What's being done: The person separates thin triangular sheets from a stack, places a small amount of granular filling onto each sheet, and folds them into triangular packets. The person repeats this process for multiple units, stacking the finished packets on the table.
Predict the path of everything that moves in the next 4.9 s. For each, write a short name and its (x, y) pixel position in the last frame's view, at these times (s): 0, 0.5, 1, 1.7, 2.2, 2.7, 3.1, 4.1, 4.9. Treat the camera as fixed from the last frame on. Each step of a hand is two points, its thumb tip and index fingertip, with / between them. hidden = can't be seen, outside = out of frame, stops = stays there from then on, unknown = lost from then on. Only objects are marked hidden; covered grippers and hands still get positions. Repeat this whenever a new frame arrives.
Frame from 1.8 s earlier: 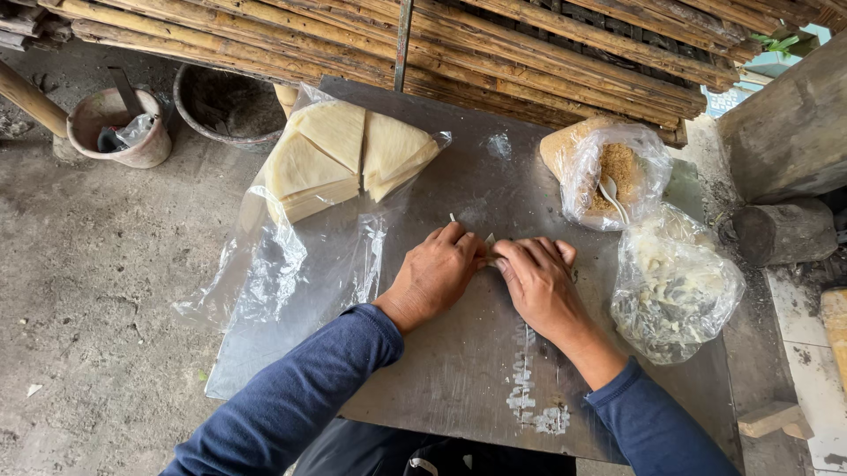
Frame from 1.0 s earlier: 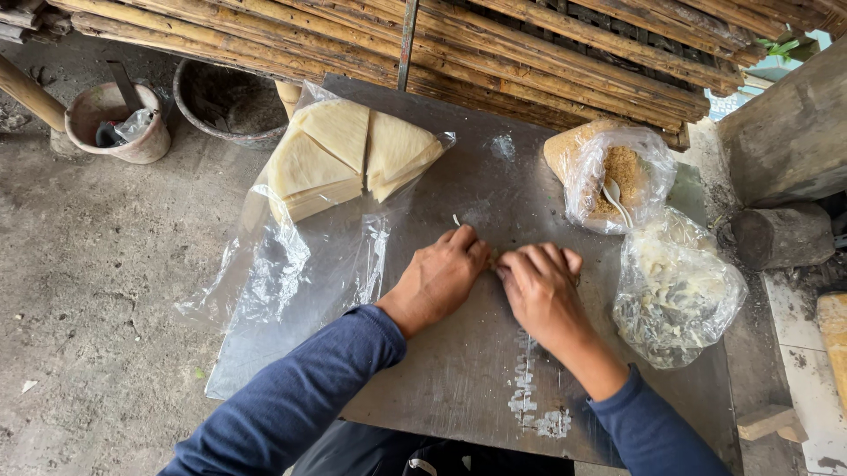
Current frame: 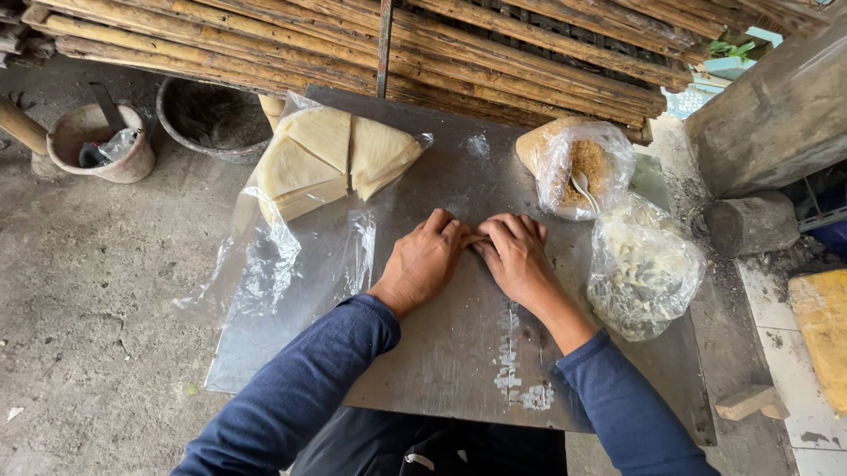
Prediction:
small rolled pastry packet: (474, 239) (472, 406) hidden hidden hidden hidden hidden hidden hidden
clear plastic wrapper bag: (294, 241) (294, 241) (294, 241) (294, 241) (289, 260) (297, 246) (301, 242) (314, 228) (317, 227)
left hand: (465, 241)/(465, 228) (448, 189)/(446, 172) (277, 362)/(264, 348) (240, 315)/(230, 310) (259, 298)/(258, 292) (289, 281)/(275, 299) (282, 250)/(276, 236) (284, 204)/(276, 194) (280, 203)/(280, 190)
right hand: (480, 247)/(481, 234) (489, 419)/(484, 394) (466, 329)/(476, 306) (529, 349)/(524, 338) (498, 361)/(496, 349) (493, 368)/(494, 356) stops

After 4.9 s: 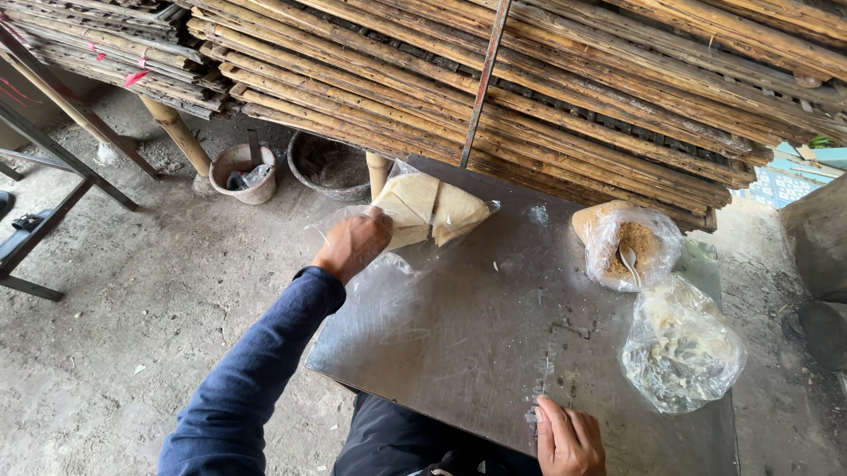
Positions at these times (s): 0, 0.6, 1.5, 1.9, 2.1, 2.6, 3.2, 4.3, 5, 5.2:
clear plastic wrapper bag: (401, 251) (398, 250) (380, 276) stops
small stack of triangular pastry sheets: (394, 212) (397, 217) (342, 399) (513, 249) (527, 253) (516, 264) (510, 252) (511, 266) (496, 272) (492, 271)
thin triangular pastry sheet: hidden hidden hidden hidden hidden hidden hidden hidden (580, 219) (526, 216)
left hand: (376, 227)/(378, 217) (373, 224)/(379, 206) (323, 389)/(330, 368) (504, 236)/(508, 227) (510, 240)/(513, 236) (499, 260)/(500, 256) (501, 257)/(509, 246) (514, 267)/(519, 260) (491, 263)/(495, 258) (489, 262)/(492, 256)
right hand: (540, 410)/(543, 398) (539, 412)/(542, 398) (541, 413)/(541, 399) (558, 398)/(557, 385) (572, 353)/(565, 340) (535, 275)/(532, 270) (510, 281)/(515, 259) (530, 275)/(531, 269) (589, 220)/(587, 214) (530, 225)/(526, 219)

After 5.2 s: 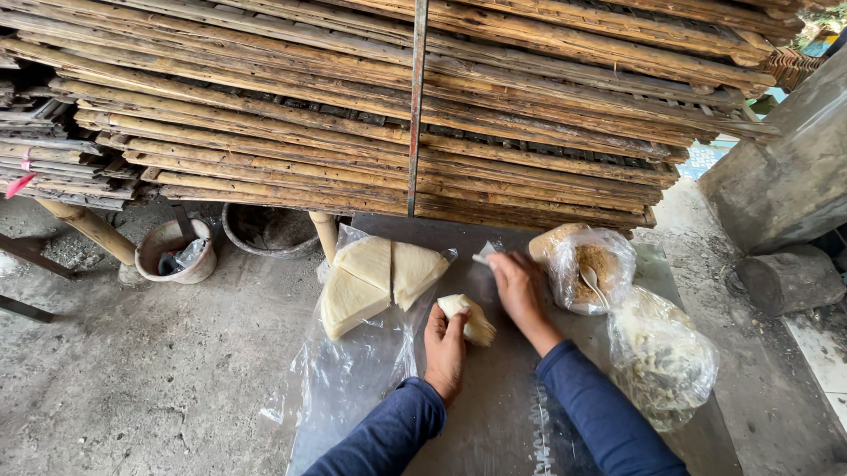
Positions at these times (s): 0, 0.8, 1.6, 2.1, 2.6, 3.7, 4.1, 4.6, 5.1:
thin triangular pastry sheet: hidden hidden (481, 296) (516, 285) (485, 270) stops
left hand: (462, 309)/(464, 302) (462, 307)/(463, 300) (476, 308)/(480, 306) (467, 309)/(468, 302) (466, 309)/(464, 303) (468, 311)/(466, 305) (470, 307)/(473, 304) (482, 313)/(477, 307) (480, 312)/(476, 307)
right hand: (494, 263)/(490, 258) (492, 276)/(483, 261) (492, 310)/(488, 302) (529, 276)/(523, 275) (504, 274)/(494, 266) (489, 297)/(478, 276) (491, 314)/(488, 298) (497, 304)/(493, 300) (492, 313)/(491, 309)

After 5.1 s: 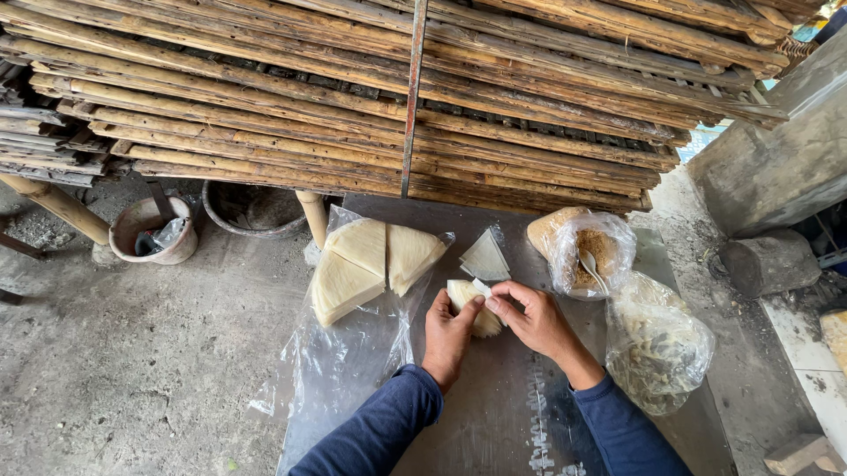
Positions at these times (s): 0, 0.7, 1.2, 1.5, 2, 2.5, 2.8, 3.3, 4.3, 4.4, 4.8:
thin triangular pastry sheet: (482, 288) (517, 265) (503, 230) (499, 229) (484, 256) (525, 224) (484, 255) (483, 259) stops
right hand: (491, 299)/(490, 295) (530, 251)/(527, 247) (515, 220)/(514, 218) (509, 228)/(506, 229) (486, 284)/(482, 263) (538, 216)/(536, 214) (496, 256)/(490, 250) (489, 283)/(481, 265) (498, 309)/(490, 291) (532, 266)/(525, 257) (500, 316)/(491, 292)

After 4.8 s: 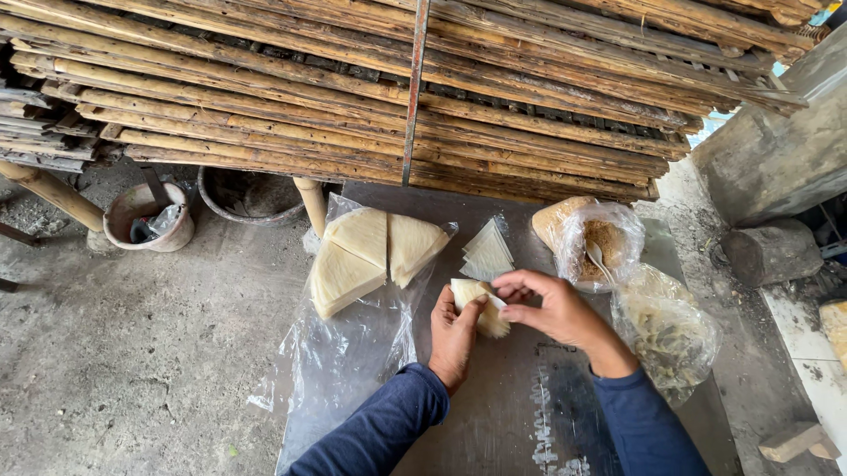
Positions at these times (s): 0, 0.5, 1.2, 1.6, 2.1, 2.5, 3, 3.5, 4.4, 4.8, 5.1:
thin triangular pastry sheet: (496, 300) (532, 260) (490, 260) (490, 263) (490, 265) (491, 265) (491, 265) (491, 265) hidden hidden hidden
thin triangular pastry sheet: hidden hidden hidden hidden hidden (493, 303) (514, 277) (558, 250) (490, 269) stops
right hand: (506, 313)/(497, 288) (551, 249)/(546, 245) (506, 273)/(497, 260) (499, 286)/(490, 269) (506, 285)/(490, 262) (498, 320)/(498, 294) (523, 277)/(517, 272) (566, 240)/(565, 234) (493, 304)/(485, 281) (507, 289)/(487, 273) (508, 309)/(506, 291)

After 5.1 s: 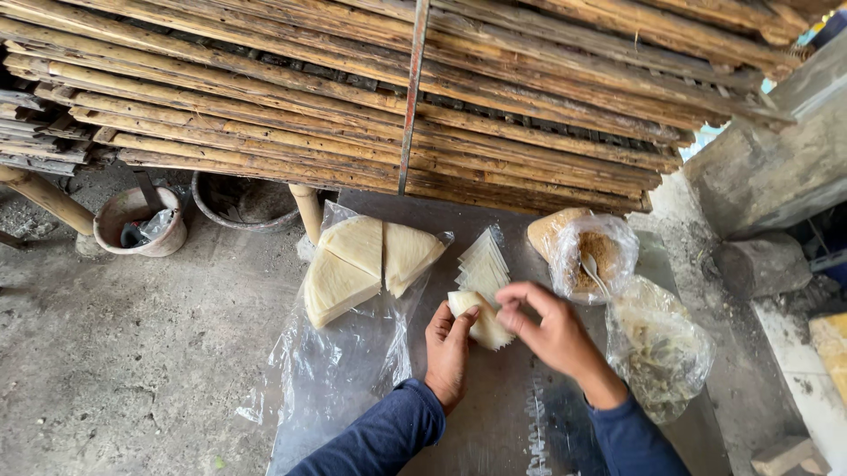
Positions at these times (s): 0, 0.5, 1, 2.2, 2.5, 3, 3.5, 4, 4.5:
small stack of triangular pastry sheets: (480, 319) (477, 313) (478, 316) (469, 321) (464, 316) (459, 313) (467, 311) (478, 306) (478, 311)
thin triangular pastry sheet: hidden (486, 307) (500, 317) (528, 285) (485, 284) (487, 288) (485, 285) (487, 278) (487, 278)
left hand: (471, 308)/(475, 303) (476, 308)/(477, 302) (481, 307)/(480, 304) (464, 310)/(467, 305) (458, 306)/(460, 301) (453, 303)/(454, 297) (460, 299)/(462, 296) (476, 303)/(479, 296) (484, 302)/(483, 299)
right hand: (500, 316)/(498, 298) (497, 314)/(493, 298) (505, 306)/(497, 295) (541, 276)/(538, 274) (504, 296)/(496, 285) (490, 320)/(481, 300) (503, 308)/(484, 295) (486, 328)/(494, 298) (499, 314)/(499, 305)

